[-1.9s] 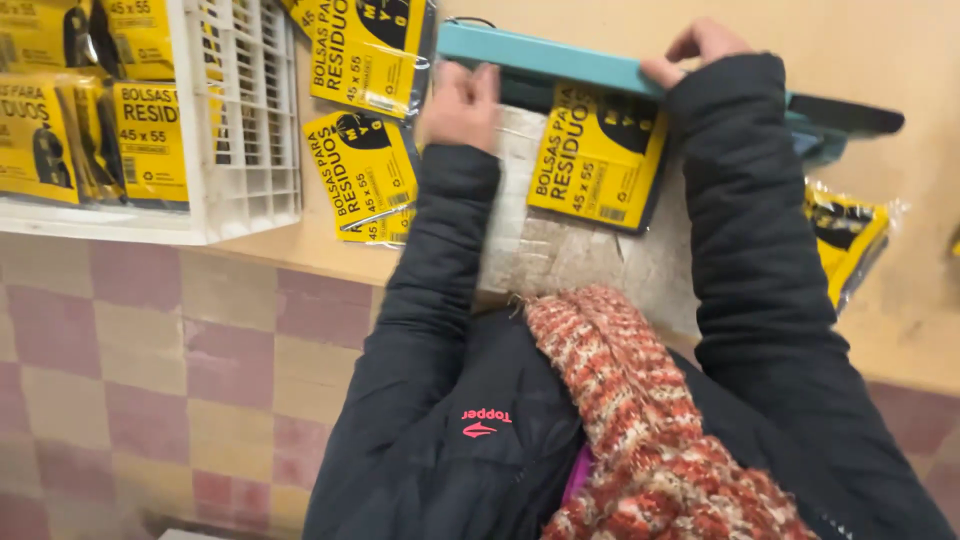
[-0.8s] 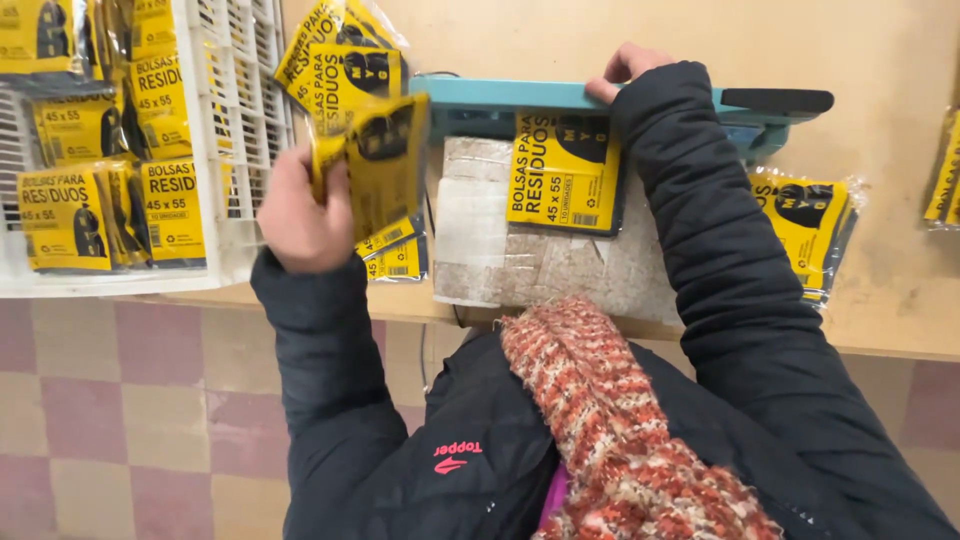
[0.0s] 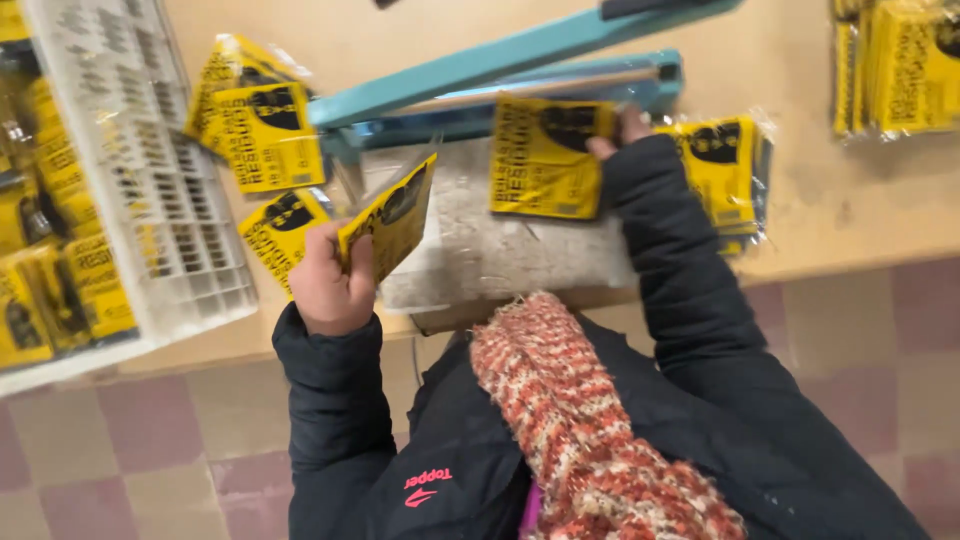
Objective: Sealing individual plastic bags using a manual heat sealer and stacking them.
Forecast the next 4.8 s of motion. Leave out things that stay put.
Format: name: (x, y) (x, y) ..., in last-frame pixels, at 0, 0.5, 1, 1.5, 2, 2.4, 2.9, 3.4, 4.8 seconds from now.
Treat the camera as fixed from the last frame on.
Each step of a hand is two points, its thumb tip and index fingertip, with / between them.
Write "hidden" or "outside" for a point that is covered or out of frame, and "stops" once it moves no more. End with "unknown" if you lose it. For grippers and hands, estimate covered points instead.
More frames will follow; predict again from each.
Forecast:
teal heat sealer lever: (533, 52) (533, 52) (533, 52) (511, 37) (491, 66) (490, 61) (499, 58) (494, 37) (494, 37)
yellow trash bag packet: (550, 156) (718, 159) (718, 159) (718, 159) (718, 159) (718, 159) (718, 159) (718, 159) hidden
yellow trash bag packet: (390, 218) (513, 215) (483, 161) (491, 141) stops
yellow trash bag packet: (270, 137) (270, 137) (270, 137) (270, 137) (270, 137) (282, 113) (266, 139) (369, 223) (473, 163)
left hand: (365, 234)/(347, 225) (464, 199)/(460, 189) (429, 126)/(415, 130) (431, 127)/(415, 121) (333, 110)/(323, 133) (269, 114)/(211, 111) (242, 153)/(215, 137) (333, 235)/(326, 221) (413, 130)/(411, 134)
right hand: (598, 138)/(621, 105) (611, 164)/(614, 129) (529, 91)/(538, 99) (459, 35)/(487, 30) (485, 59)/(516, 41) (491, 57)/(521, 39) (490, 57)/(522, 41) (534, 93)/(543, 94) (504, 93)/(517, 94)

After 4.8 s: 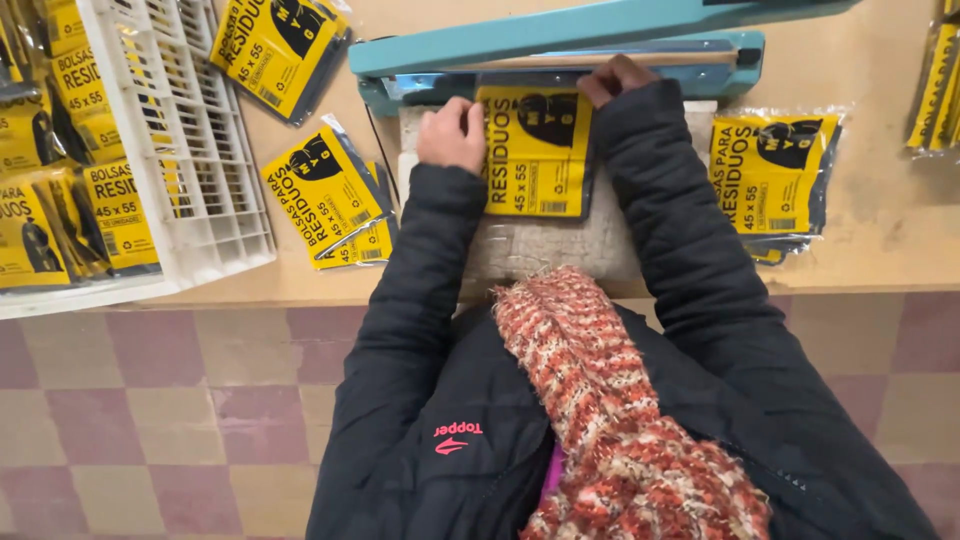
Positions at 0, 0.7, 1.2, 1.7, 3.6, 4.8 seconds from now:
teal heat sealer lever: (600, 27) (577, 24) (578, 16) (580, 7) (563, 9) outside
yellow trash bag packet: (535, 152) (539, 118) (763, 134) stops
yellow trash bag packet: (279, 48) (279, 48) outside outside (535, 126) (527, 89)
left hand: (477, 106)/(474, 111) (481, 69)/(470, 80) (309, 1)/outside outside (471, 103)/(474, 96) (484, 75)/(470, 70)
right hand: (583, 80)/(595, 83) (551, 18)/outside (568, 20)/(593, 0) (562, 8)/outside (678, 75)/(676, 67) outside

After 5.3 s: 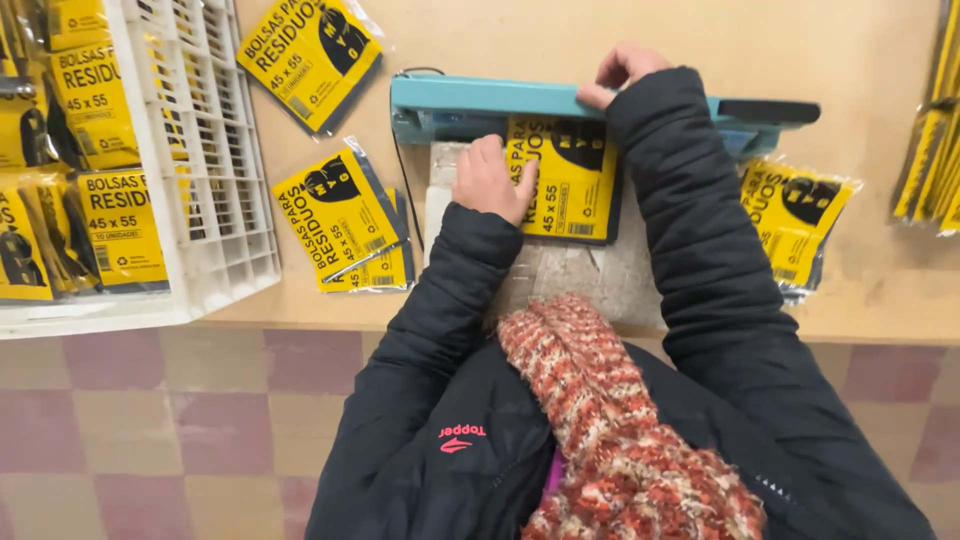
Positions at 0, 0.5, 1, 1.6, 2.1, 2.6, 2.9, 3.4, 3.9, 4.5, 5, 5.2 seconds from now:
teal heat sealer lever: (603, 102) (613, 94) (590, 118) (410, 143) stops
yellow trash bag packet: (562, 179) (564, 172) (557, 181) (536, 185) (582, 225) (585, 245) (611, 271) hidden hidden hidden hidden hidden
stack of yellow packets: (789, 229) (789, 229) (789, 229) (789, 229) (789, 229) (589, 248) (623, 269) (655, 252) (685, 215) (777, 242) (779, 229) (766, 224)
left hand: (532, 162)/(500, 141) (547, 173)/(504, 138) (543, 177)/(503, 150) (507, 174)/(495, 164) (547, 237)/(528, 195) (576, 237)/(549, 217) (598, 263)/(592, 248) (627, 289)/(618, 205) (639, 202)/(639, 150) (709, 324)/(733, 292) (684, 332)/(704, 334) (701, 350)/(700, 325)
right hand: (580, 88)/(603, 78) (581, 89)/(605, 81) (579, 94)/(599, 89) (591, 177)/(608, 162) (599, 235)/(638, 201) (615, 239)/(618, 231) (636, 273)/(631, 243) (699, 218)/(680, 210) (725, 221)/(701, 207) (719, 205)/(694, 176) (733, 228)/(715, 192) (746, 237)/(731, 200)

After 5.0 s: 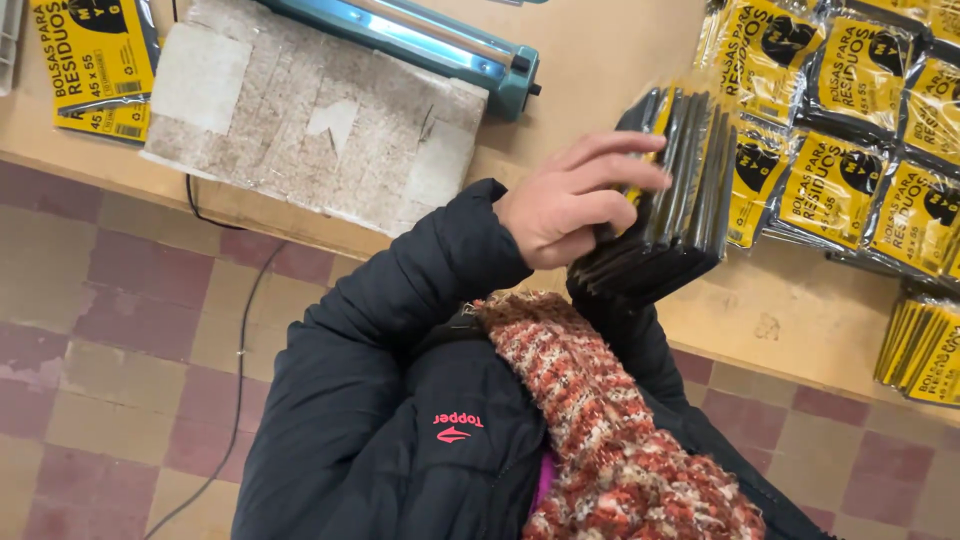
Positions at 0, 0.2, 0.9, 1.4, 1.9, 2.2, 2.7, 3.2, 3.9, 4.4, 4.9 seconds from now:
yellow trash bag packet: (96, 45) (96, 45) (96, 45) (96, 45) (96, 45) (96, 45) (96, 45) (96, 45) (96, 45) (96, 45) outside
stack of yellow packets: (667, 192) (660, 182) (643, 184) (646, 190) (639, 195) (652, 199) (663, 211) (673, 206) outside outside hidden
left hand: (597, 230)/(619, 222) (610, 245)/(619, 210) (601, 221)/(628, 206) (602, 227)/(622, 226) (603, 244)/(652, 237) (623, 253)/(640, 253) (629, 274)/(644, 284) (660, 183)/(654, 157) outside (841, 55)/(865, 5) outside
right hand: (629, 196)/(621, 164) (640, 200)/(634, 167) (672, 252)/(678, 228) (648, 240)/(660, 225) (597, 221)/(612, 218) (626, 224)/(654, 222) (650, 215)/(666, 216) (700, 213)/(708, 178) outside outside (800, 83)/(812, 67)

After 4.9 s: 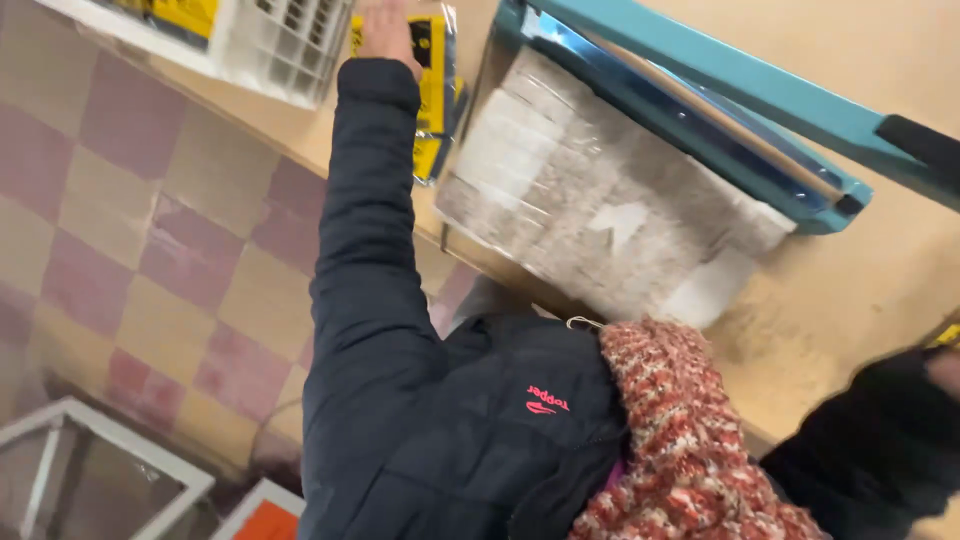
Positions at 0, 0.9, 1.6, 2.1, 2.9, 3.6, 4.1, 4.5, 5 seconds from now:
teal heat sealer lever: (765, 90) (765, 90) (765, 90) (765, 90) (733, 139) (690, 149) stops
yellow trash bag packet: (408, 67) (512, 232) (597, 217) (621, 183) (624, 186) (612, 194) (611, 198) (622, 200) (622, 200)
yellow trash bag packet: (427, 153) (427, 153) (427, 153) (427, 153) (427, 153) (427, 153) (427, 153) (427, 153) (405, 154)
left hand: (401, 40)/outside (486, 194)/(498, 192) (545, 144)/(546, 148) (582, 141)/(563, 127) (622, 255)/(649, 196) (623, 259)/(657, 193) (630, 279)/(662, 215) (607, 256)/(623, 222) (398, 144)/(360, 114)
right hand: (944, 263)/outside (527, 222)/(541, 200) (661, 186)/(650, 182) (681, 153)/(691, 166) (686, 102)/(700, 111) (662, 118)/(682, 128) (654, 130)/(679, 140) (654, 137)/(677, 141) unknown

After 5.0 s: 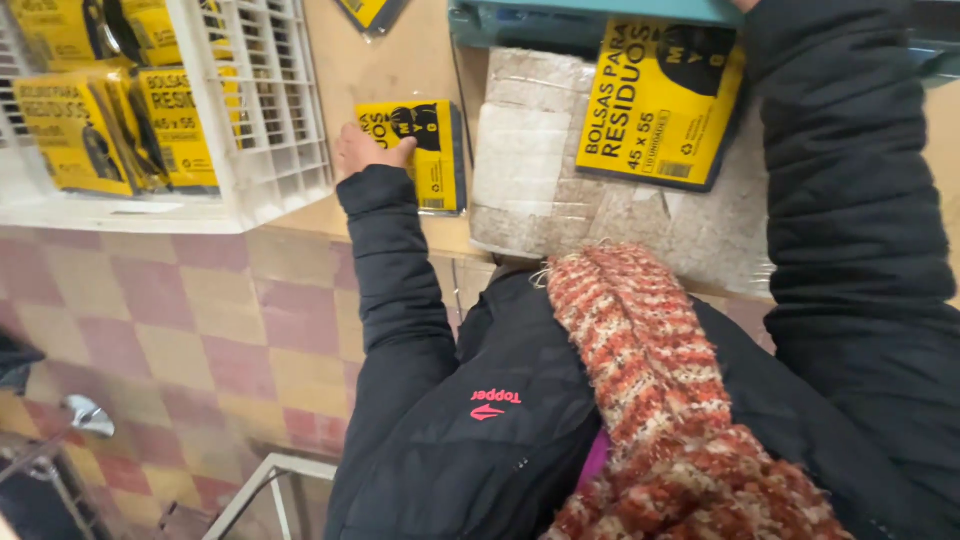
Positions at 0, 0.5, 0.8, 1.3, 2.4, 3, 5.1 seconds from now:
teal heat sealer lever: (721, 17) (729, 4) outside (734, 7) (678, 15) (678, 15) outside
yellow trash bag packet: (369, 10) (369, 10) (369, 10) (369, 10) (369, 10) (369, 10) outside
yellow trash bag packet: (662, 102) (662, 102) (662, 102) (662, 102) (794, 119) (881, 171) (881, 171)
yellow trash bag packet: (411, 156) (404, 154) (381, 117) (521, 186) (561, 217) (621, 202) (623, 61)
left hand: (409, 141)/(362, 128) (375, 136)/(353, 126) (372, 124)/(340, 126) (486, 186)/(474, 174) (510, 210)/(503, 196) (565, 153)/(564, 148) outside

